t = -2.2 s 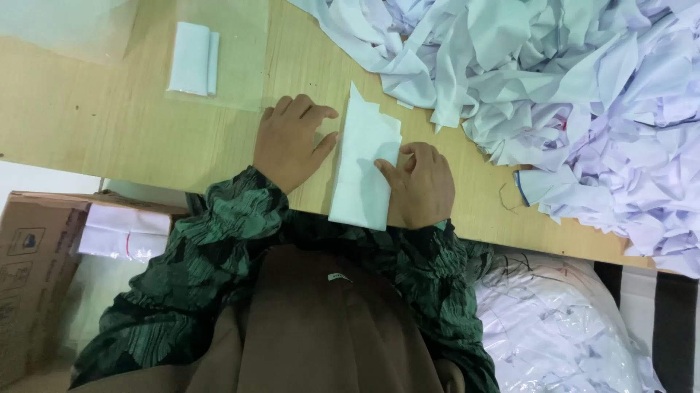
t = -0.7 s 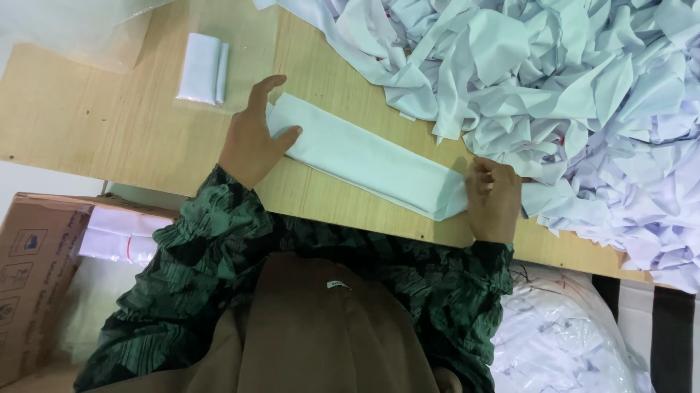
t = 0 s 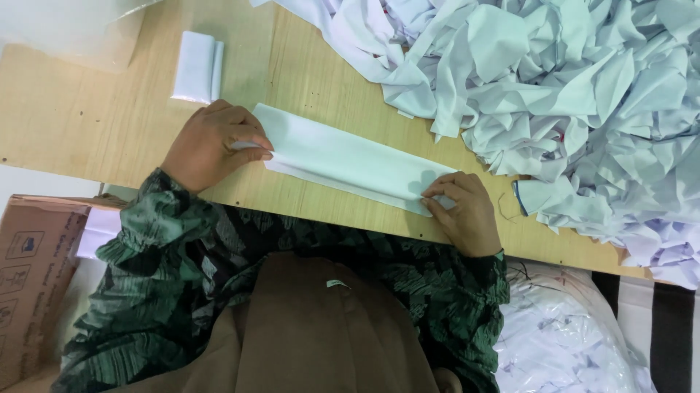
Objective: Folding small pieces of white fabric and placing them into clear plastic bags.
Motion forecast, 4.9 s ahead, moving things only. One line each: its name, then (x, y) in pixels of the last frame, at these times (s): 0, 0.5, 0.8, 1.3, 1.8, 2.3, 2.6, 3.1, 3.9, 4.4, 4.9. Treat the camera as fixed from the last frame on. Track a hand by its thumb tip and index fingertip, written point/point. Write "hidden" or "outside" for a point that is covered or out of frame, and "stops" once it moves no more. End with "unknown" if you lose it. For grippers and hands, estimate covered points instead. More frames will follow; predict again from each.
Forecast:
white fabric piece: (350, 159) (356, 140) (353, 138) (352, 135) (352, 142) (355, 146) (356, 149) (350, 162) (363, 169) (369, 172) (363, 169)
left hand: (267, 153)/(268, 149) (297, 89)/(298, 68) (295, 100)/(301, 80) (298, 83)/(294, 81) (293, 103)/(287, 92) (301, 80)/(297, 75) (284, 89)/(285, 87) (267, 137)/(266, 134) (262, 151)/(270, 151) (280, 167)/(275, 153) (353, 188)/(359, 148)
right hand: (424, 197)/(426, 196) (445, 146)/(451, 137) (434, 139)/(438, 123) (433, 114)/(430, 110) (430, 138)/(432, 129) (435, 135)/(440, 133) (445, 150)/(446, 146) (429, 190)/(428, 191) (429, 204)/(430, 202) (423, 209)/(429, 203) (331, 212)/(363, 159)

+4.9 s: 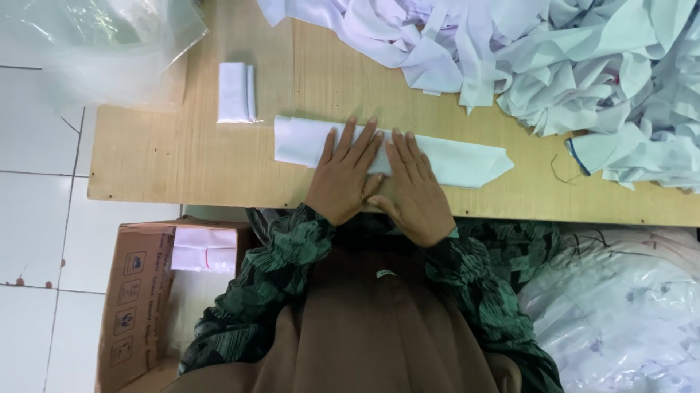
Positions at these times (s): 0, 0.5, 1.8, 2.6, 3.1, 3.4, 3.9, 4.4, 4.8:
white fabric piece: (389, 152) (395, 154) (386, 152) (386, 147) (367, 150) (362, 149) (367, 150) (395, 157) (407, 166)
left hand: (383, 172)/(382, 132) (378, 169)/(375, 130) (372, 150)/(363, 118) (381, 151)/(372, 103) (334, 157)/(322, 114) (320, 149)/(304, 111) (323, 140)/(317, 132) (380, 108)/(384, 101) (416, 121)/(429, 93)
right hand: (365, 198)/(389, 142) (476, 160)/(502, 131) (398, 130)/(402, 106) (418, 160)/(421, 141) (397, 171)/(400, 154) (404, 167)/(401, 157) (411, 149)/(411, 135) (421, 196)/(434, 160) (414, 205)/(426, 178)

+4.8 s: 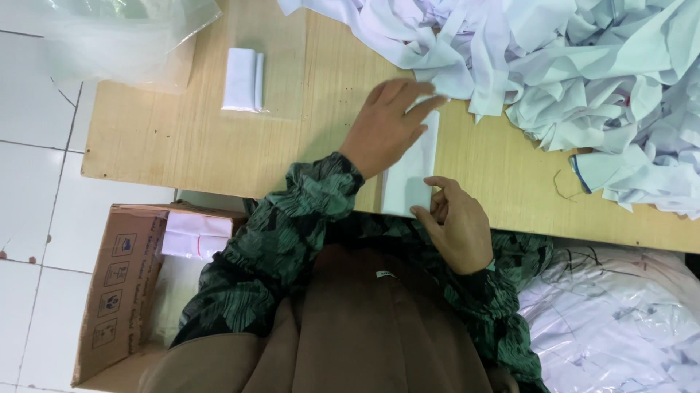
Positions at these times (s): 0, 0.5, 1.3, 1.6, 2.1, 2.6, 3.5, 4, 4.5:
white fabric piece: (411, 169) (413, 147) (410, 154) (409, 156) (410, 159) (408, 180) stops
left hand: (423, 124)/(440, 98) (415, 188)/(433, 155) (403, 130)/(388, 110) (401, 129)/(392, 126) (399, 133)/(392, 126) (397, 148)/(413, 136) (391, 186)/(392, 183) (387, 211)/(390, 193) (399, 201)/(391, 191)
right hand: (415, 209)/(429, 182) (414, 210)/(420, 189) (430, 131)/(444, 122) (428, 130)/(441, 130) (427, 144)/(438, 131) (436, 152)/(427, 155) (430, 189)/(424, 183) (429, 201)/(423, 192) (413, 213)/(422, 188)

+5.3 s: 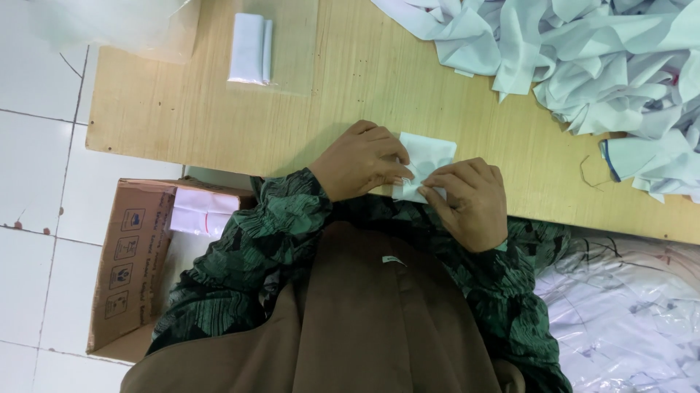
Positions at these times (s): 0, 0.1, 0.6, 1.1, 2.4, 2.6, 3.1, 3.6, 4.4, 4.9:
white fabric piece: (424, 166) (424, 166) (424, 164) (423, 164) (423, 144) (414, 138) (364, 129) (350, 130) (390, 133) (386, 133)
left hand: (406, 180)/(405, 173) (412, 181)/(409, 171) (408, 180)/(404, 176) (407, 184)/(400, 172) (411, 146)/(420, 126) (402, 137)/(413, 120) (357, 130)/(368, 113) (341, 126)/(352, 109) (392, 154)/(393, 112) (394, 148)/(395, 115)
right hand: (423, 188)/(428, 184) (426, 180)/(432, 177) (422, 191)/(426, 184) (433, 190)/(438, 180) (434, 146)/(444, 133) (432, 141)/(424, 143) (377, 144)/(377, 136) (361, 140)/(357, 122) (403, 142)/(404, 130) (399, 145)/(397, 133)

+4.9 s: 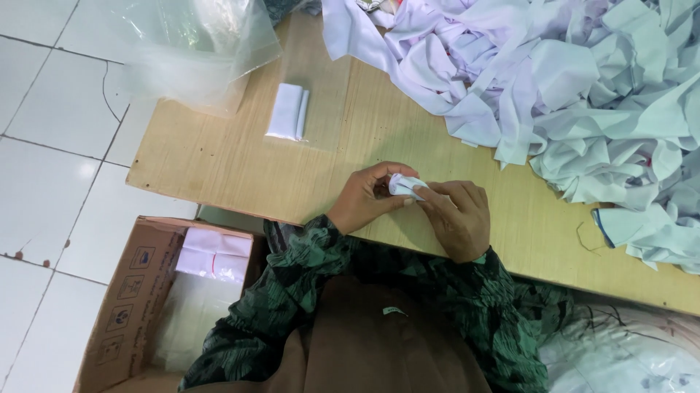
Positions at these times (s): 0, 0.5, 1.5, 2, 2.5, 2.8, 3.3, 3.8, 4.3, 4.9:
white fabric piece: (407, 187) (417, 187) (418, 184) (422, 189) (412, 186) (408, 181) (390, 169) (334, 108) (327, 113) (387, 123)
clear plastic bag with folded white fabric: (310, 87) (310, 87) (310, 87) (310, 87) (310, 87) (310, 87) (310, 87) (290, 88) (312, 146) (343, 146)
left hand: (414, 200)/(415, 173) (409, 188)/(414, 170) (411, 181)/(415, 166) (416, 187)/(419, 173) (406, 181)/(412, 171) (406, 178)/(410, 167) (376, 176)/(376, 151) (322, 142)/(318, 137) (258, 151)/(263, 154) (354, 164)/(350, 150)
right hand: (418, 198)/(417, 188) (421, 198)/(429, 177) (424, 190)/(433, 173) (431, 190)/(435, 179) (429, 192)/(425, 181) (419, 191)/(421, 178) (405, 175)/(402, 162) (346, 117)/(342, 102) (335, 122)/(335, 109) (391, 137)/(399, 122)

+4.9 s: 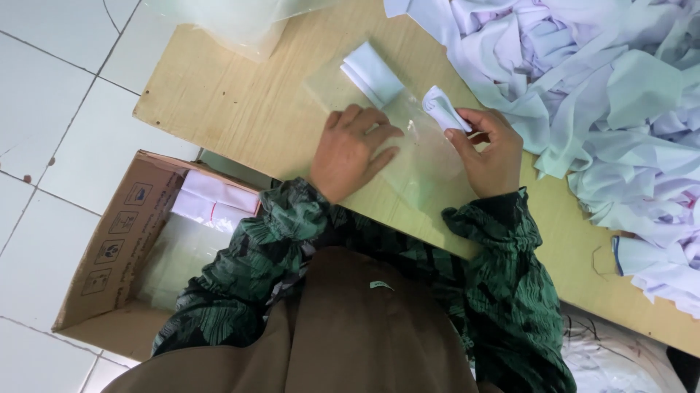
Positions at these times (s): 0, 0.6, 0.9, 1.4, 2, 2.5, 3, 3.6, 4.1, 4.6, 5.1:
white fabric piece: (444, 111) (472, 177) (454, 190) (408, 159) (363, 132) (332, 110) (325, 104) (327, 108) (325, 125) stops
clear plastic bag with folded white fabric: (394, 129) (398, 125) (396, 127) (394, 125) (377, 124) (372, 124) (376, 128) (386, 131) (380, 123) (376, 108) (378, 98)
left hand: (396, 149)/(396, 132) (429, 177)/(428, 177) (430, 176)/(434, 176) (436, 183)/(443, 178) (429, 179)/(438, 176) (425, 182)/(437, 176) (389, 147)/(379, 95) (397, 159)/(388, 113) (393, 154)/(375, 112) (369, 152)/(380, 123) (376, 164)/(392, 135)
right hand: (445, 128)/(457, 112) (474, 198)/(486, 178) (461, 205)/(469, 187) (425, 184)/(432, 178) (400, 166)/(394, 142) (396, 139)/(374, 112) (400, 136)/(378, 111) (494, 175)/(484, 140) (422, 192)/(417, 163) (437, 169)/(433, 141) (438, 170)/(435, 149)

